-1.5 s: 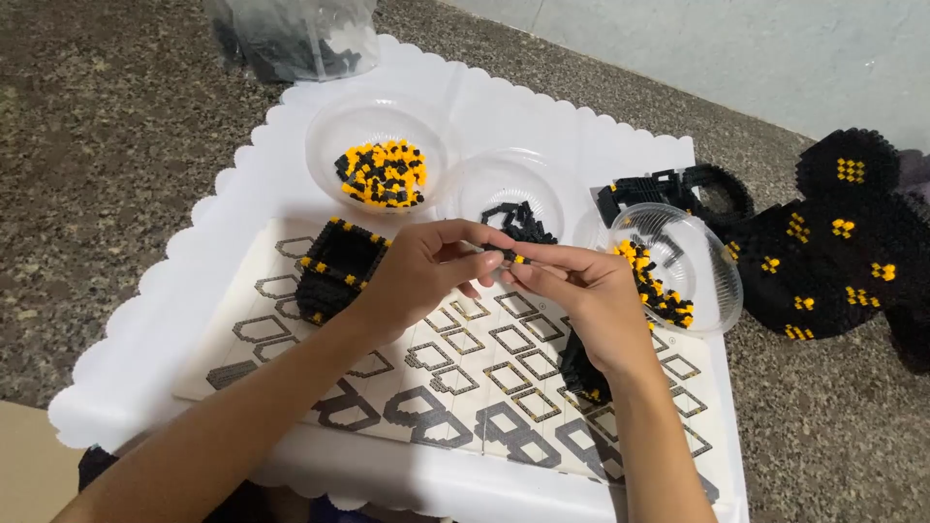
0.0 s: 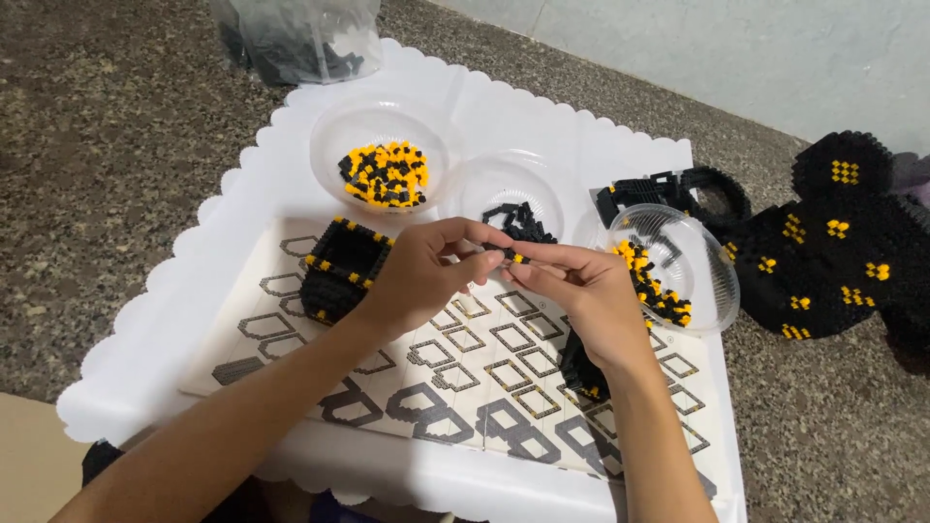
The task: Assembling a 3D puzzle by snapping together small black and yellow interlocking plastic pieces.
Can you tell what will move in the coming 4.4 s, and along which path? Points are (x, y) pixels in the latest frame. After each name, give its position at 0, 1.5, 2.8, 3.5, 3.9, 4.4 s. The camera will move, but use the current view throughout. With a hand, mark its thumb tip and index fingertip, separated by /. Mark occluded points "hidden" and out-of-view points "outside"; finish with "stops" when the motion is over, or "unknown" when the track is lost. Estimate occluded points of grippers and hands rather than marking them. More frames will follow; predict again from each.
black and yellow brick strip: (503, 254) (479, 322) (480, 323) (476, 324) (483, 325) (475, 322)
small white plastic hammer: hidden (466, 301) (467, 318) (476, 310) (476, 322) (474, 305)
left hand: (496, 258)/(504, 244) (449, 311)/(459, 291) (427, 348)/(465, 316) (436, 325)/(472, 308) (441, 329)/(467, 322) (437, 326)/(453, 316)
right hand: (514, 273)/(511, 243) (500, 328)/(486, 301) (491, 326)/(491, 313) (493, 334)/(487, 312) stops

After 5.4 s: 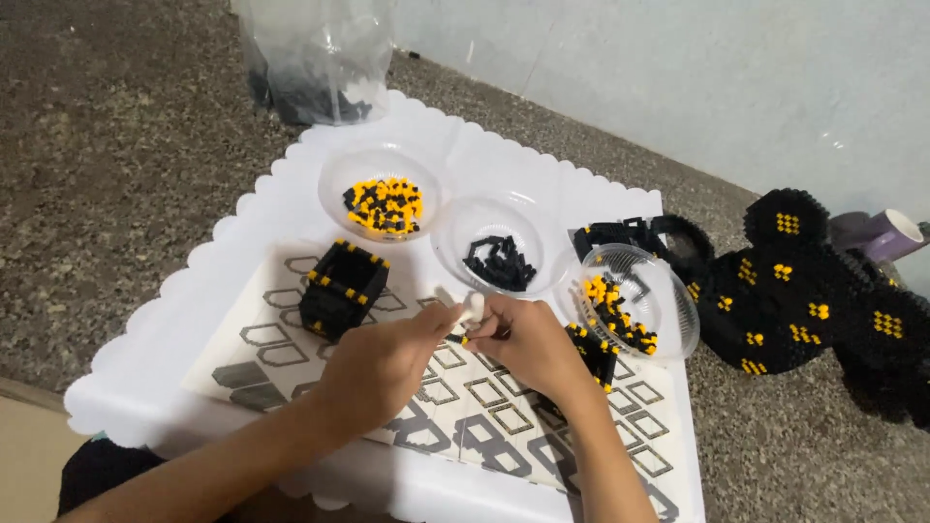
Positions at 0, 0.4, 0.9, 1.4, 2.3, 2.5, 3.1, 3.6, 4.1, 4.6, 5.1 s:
black and yellow brick strip: (458, 338) (456, 336) (480, 301) (487, 272) (488, 269) (484, 262) (272, 139) (388, 189) (461, 252) (470, 253) (487, 272)
small white plastic hammer: (461, 314) (452, 312) (444, 308) (434, 305) stops
small black brick: hidden hidden hidden hidden hidden hidden hidden hidden hidden (602, 253) (500, 273)
left hand: (439, 335)/(454, 316) (426, 321)/(443, 315) (468, 340)/(501, 292) (484, 280)/(492, 264) (488, 286)/(496, 267) (482, 276)/(491, 262) (257, 145)/(267, 152) (389, 189)/(400, 186) (463, 255)/(467, 252) (466, 262)/(474, 259) (488, 274)/(498, 266)
right hand: (469, 344)/(476, 340) (476, 349)/(470, 328) (490, 326)/(491, 306) (500, 291)/(508, 275) (506, 275)/(507, 267) (505, 280)/(504, 268) (542, 264)/(536, 264) (633, 300)/(626, 283) (624, 312)/(618, 294) (605, 266)/(600, 254) (504, 279)/(499, 264)

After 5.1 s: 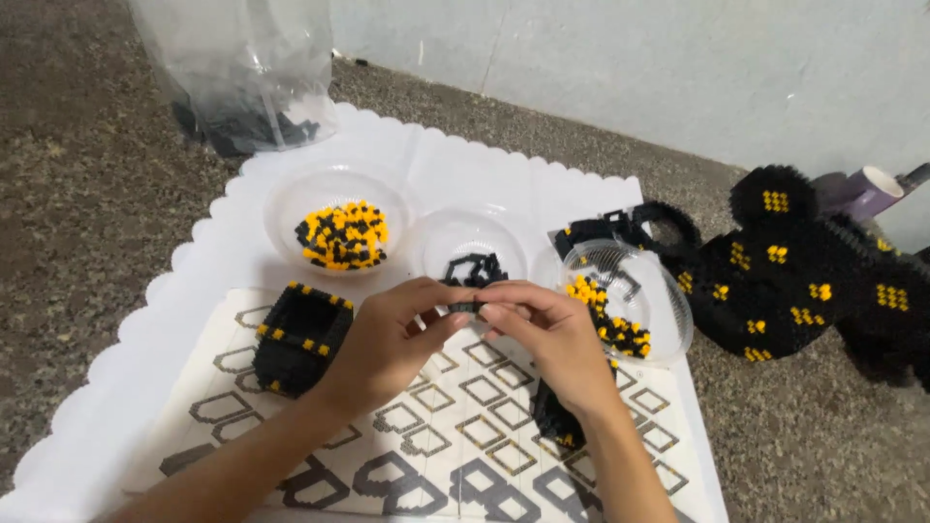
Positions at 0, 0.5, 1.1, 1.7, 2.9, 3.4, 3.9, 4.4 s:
black and yellow brick strip: (464, 307) (472, 313) (489, 297) (482, 298) (485, 305) (484, 300) stops
small black brick: (478, 305) (474, 313) (453, 282) (460, 290) stops
left hand: (464, 312)/(475, 299) (472, 325)/(485, 316) (439, 292)/(450, 283) (452, 301)/(456, 283) (456, 307)/(461, 294) (453, 305)/(461, 291) stops
right hand: (484, 312)/(476, 294) (480, 326)/(471, 314) (502, 308)/(493, 293) (500, 302)/(483, 293) (511, 309)/(492, 292) (509, 306)/(483, 296) (491, 312)/(478, 287) (484, 309)/(477, 284)

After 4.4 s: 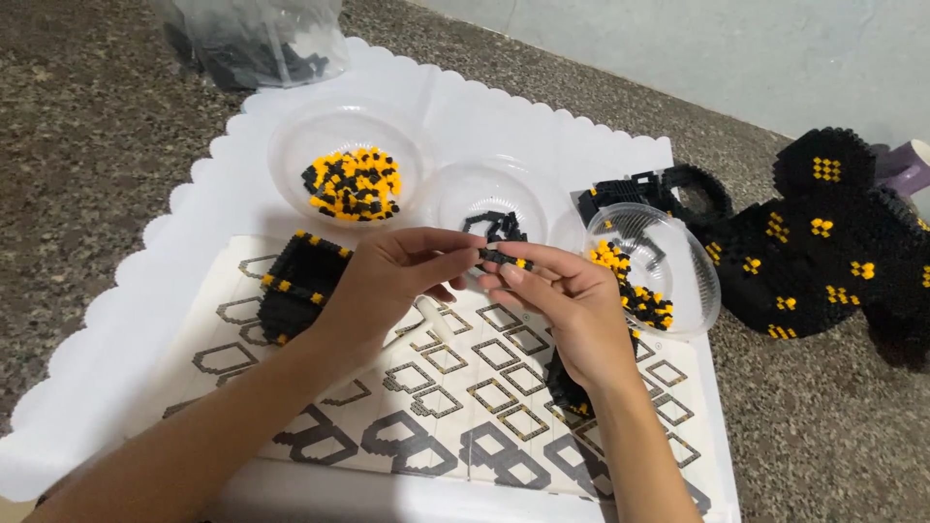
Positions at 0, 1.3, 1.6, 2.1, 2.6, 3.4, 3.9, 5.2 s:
black and yellow brick strip: (504, 259) (505, 266) (507, 268) (507, 281) (483, 319) (454, 338) (462, 340) (463, 335)
small white plastic hammer: (413, 328) (413, 328) (413, 328) (413, 328) (425, 327) (441, 314) (446, 325) (446, 310)
small black brick: (484, 253) (485, 260) (489, 263) (487, 278) (466, 318) (442, 335) hidden (454, 332)
left hand: (471, 259)/(479, 244) (469, 267)/(475, 255) (476, 270)/(478, 256) (473, 281)/(476, 265) (423, 374)/(421, 323) (410, 351)/(429, 330) (414, 356)/(430, 341) (388, 364)/(437, 314)
right hand: (506, 272)/(499, 245) (496, 279)/(493, 248) (495, 282)/(492, 251) (507, 297)/(499, 266) (482, 331)/(477, 318) (476, 342)/(460, 325) (489, 345)/(467, 310) (489, 336)/(463, 307)

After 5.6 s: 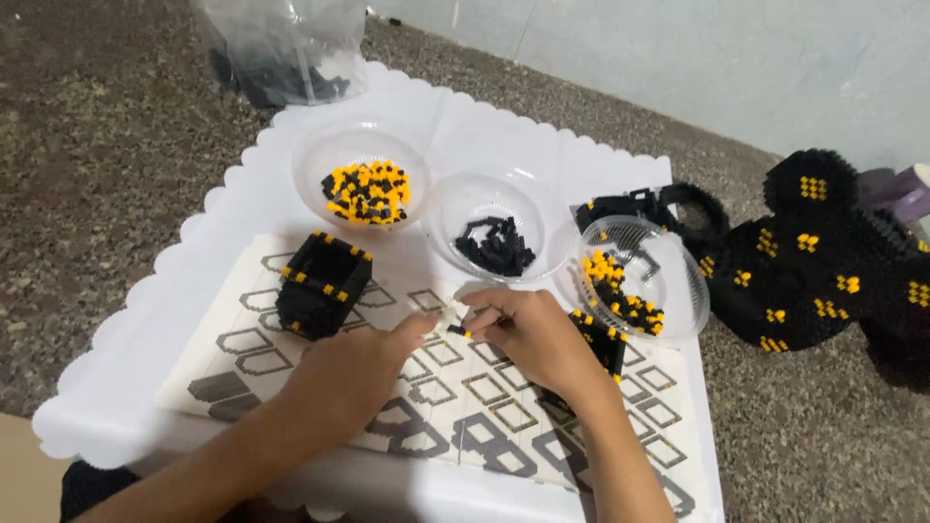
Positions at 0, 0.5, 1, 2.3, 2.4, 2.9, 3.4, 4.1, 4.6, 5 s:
black and yellow brick strip: (459, 331) (453, 328) (454, 328) (458, 328) (457, 328) (462, 329) (465, 326) (495, 305) (504, 293) (502, 295)
left hand: (382, 371)/(429, 317) (409, 338)/(433, 297) (345, 368)/(397, 327) (440, 327)/(441, 321) (440, 325)/(443, 320) (447, 317)/(440, 323) (451, 318)/(436, 319) (475, 296)/(476, 297) (478, 292)/(482, 286) (476, 291)/(482, 288)
right hand: (483, 332)/(461, 302) (480, 333)/(460, 303) (480, 334)/(463, 305) (488, 334)/(471, 301) (488, 337)/(470, 302) (484, 335)/(469, 308) (482, 337)/(469, 316) (518, 289)/(507, 276) (608, 282)/(600, 255) (605, 291)/(602, 265)

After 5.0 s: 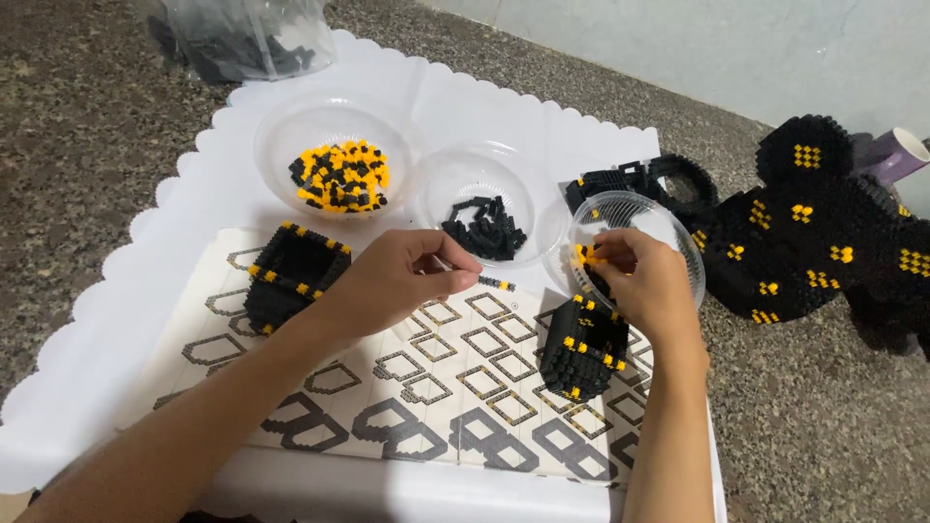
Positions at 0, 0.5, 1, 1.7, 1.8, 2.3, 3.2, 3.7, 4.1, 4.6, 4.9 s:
black and yellow brick strip: (496, 283) (494, 281) (495, 277) (492, 269) (492, 268) (488, 263) (495, 257) (498, 258) (491, 257) stops
small yellow and black brick: hidden (600, 244) (467, 269) (473, 263) (473, 263) (473, 257) stops
left hand: (467, 282)/(473, 277) (465, 278)/(468, 271) (462, 266)/(470, 261) (471, 262)/(475, 262) (470, 267)/(472, 262) (465, 263)/(469, 258) (460, 252)/(471, 243) (462, 249)/(470, 246) stops
right hand: (599, 270)/(595, 243) (598, 250)/(611, 225) (457, 279)/(463, 247) (472, 273)/(478, 231) (472, 271)/(474, 227) (472, 269)/(485, 224) (482, 270)/(494, 231) (487, 272)/(497, 237) (485, 266)/(495, 241) stops

